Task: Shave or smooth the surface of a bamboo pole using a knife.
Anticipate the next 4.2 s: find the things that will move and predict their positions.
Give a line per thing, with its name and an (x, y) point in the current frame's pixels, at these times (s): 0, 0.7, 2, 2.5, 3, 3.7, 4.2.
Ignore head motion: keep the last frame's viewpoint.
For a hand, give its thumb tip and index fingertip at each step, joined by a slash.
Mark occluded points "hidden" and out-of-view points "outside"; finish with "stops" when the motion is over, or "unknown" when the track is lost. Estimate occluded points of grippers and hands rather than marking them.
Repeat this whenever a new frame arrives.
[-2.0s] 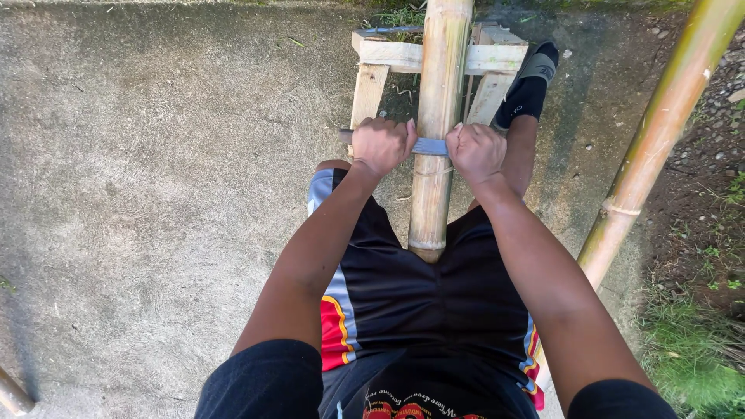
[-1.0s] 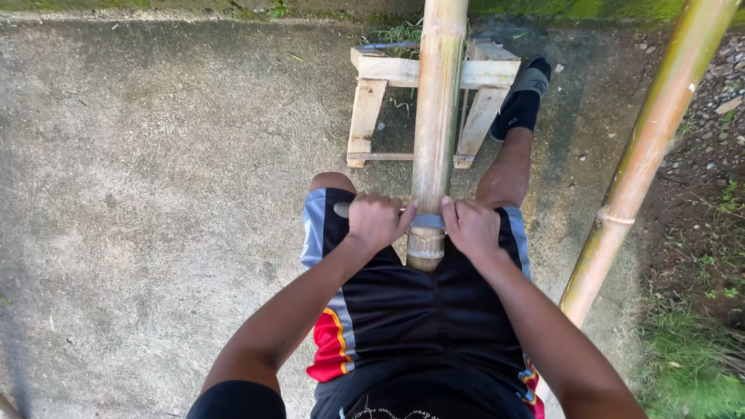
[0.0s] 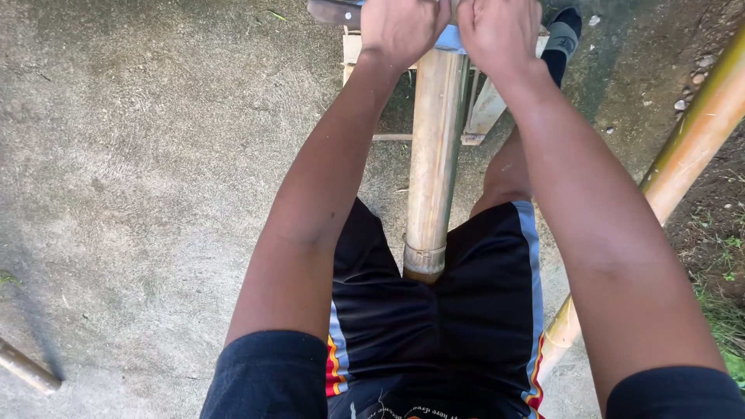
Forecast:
knife with dark wooden handle: (440, 36) (442, 38) (439, 46) (442, 75) (442, 88) (443, 77) (439, 114)
left hand: (443, 0)/(420, 22) (448, 5)/(428, 18) (443, 11)/(419, 39) (447, 41)/(420, 67) (447, 56)/(422, 82) (449, 44)/(424, 71) (442, 85)/(419, 108)

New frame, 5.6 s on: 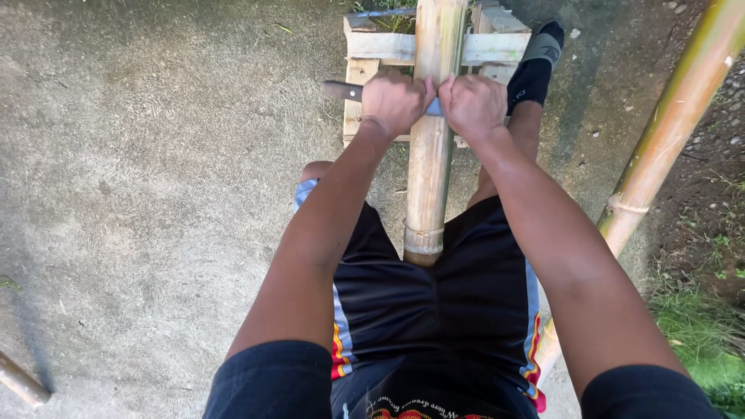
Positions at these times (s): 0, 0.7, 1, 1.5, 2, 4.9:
knife with dark wooden handle: (430, 106) (426, 100) (428, 137) (428, 111) (426, 155) outside
left hand: (432, 74)/(410, 98) (429, 70)/(410, 92) (430, 111)/(410, 129) (430, 82)/(410, 102) (427, 133)/(408, 150) outside
right hand: (448, 71)/(457, 94) (445, 67)/(453, 88) (446, 107)/(454, 129) (447, 80)/(454, 102) (444, 129)/(450, 149) unknown

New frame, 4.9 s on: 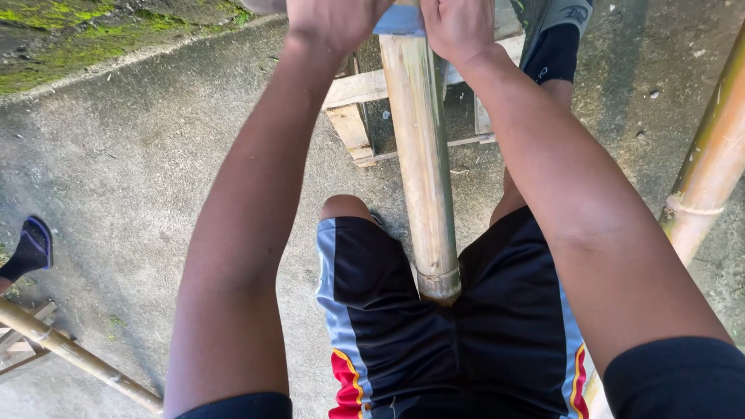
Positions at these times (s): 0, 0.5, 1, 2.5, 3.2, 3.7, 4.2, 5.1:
knife with dark wooden handle: (393, 20) (398, 29) (399, 40) (403, 72) (409, 107) (413, 137) (422, 179) (433, 276)
left hand: outside/(364, 7) outside/(363, 21) (403, 9)/(359, 46) (404, 48)/(367, 78) (410, 89)/(373, 118) (416, 119)/(380, 146) (423, 166)/(389, 182) (432, 268)/(406, 280)

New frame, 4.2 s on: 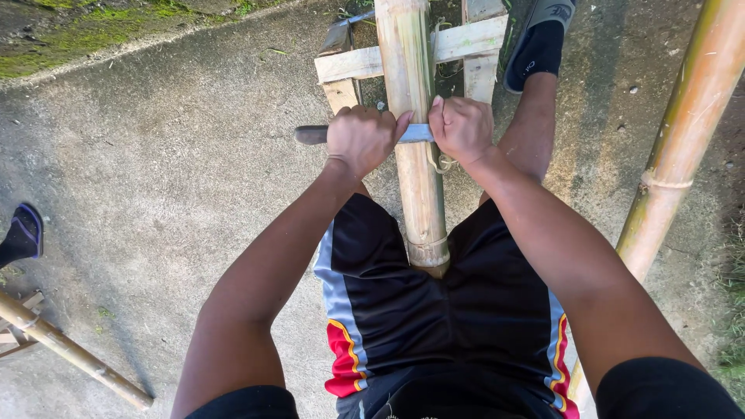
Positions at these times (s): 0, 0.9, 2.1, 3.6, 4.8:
knife with dark wooden handle: (409, 133) (419, 226) (391, 19) (403, 91) (414, 150)
left hand: (410, 117)/(378, 135) (418, 217)/(393, 230) outside/(363, 14) (406, 69)/(372, 94) (413, 137)/(383, 154)
right hand: (434, 99)/(446, 123) (441, 198)/(453, 216) unknown

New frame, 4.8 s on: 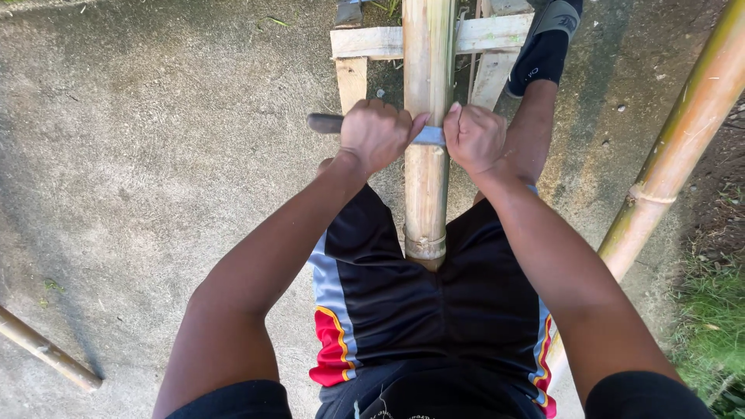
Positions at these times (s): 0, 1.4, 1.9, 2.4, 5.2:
knife with dark wooden handle: (423, 135) hidden hidden outside outside

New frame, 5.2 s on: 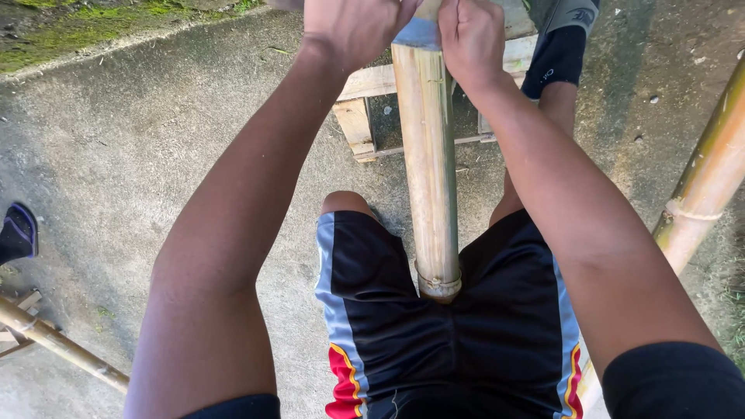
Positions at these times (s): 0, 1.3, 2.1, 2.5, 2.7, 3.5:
knife with dark wooden handle: (411, 31) (412, 82) (412, 92) (415, 109) (415, 126) (422, 179)
left hand: (411, 0)/(379, 20) (418, 56)/(373, 84) (417, 69)/(373, 98) (420, 88)/(375, 114) (420, 106)/(376, 133) (427, 167)/(383, 188)
right hand: outside/(452, 16) (445, 42)/(449, 67) (446, 53)/(451, 80) (446, 72)/(451, 98) (447, 89)/(451, 112) (453, 148)/(460, 171)

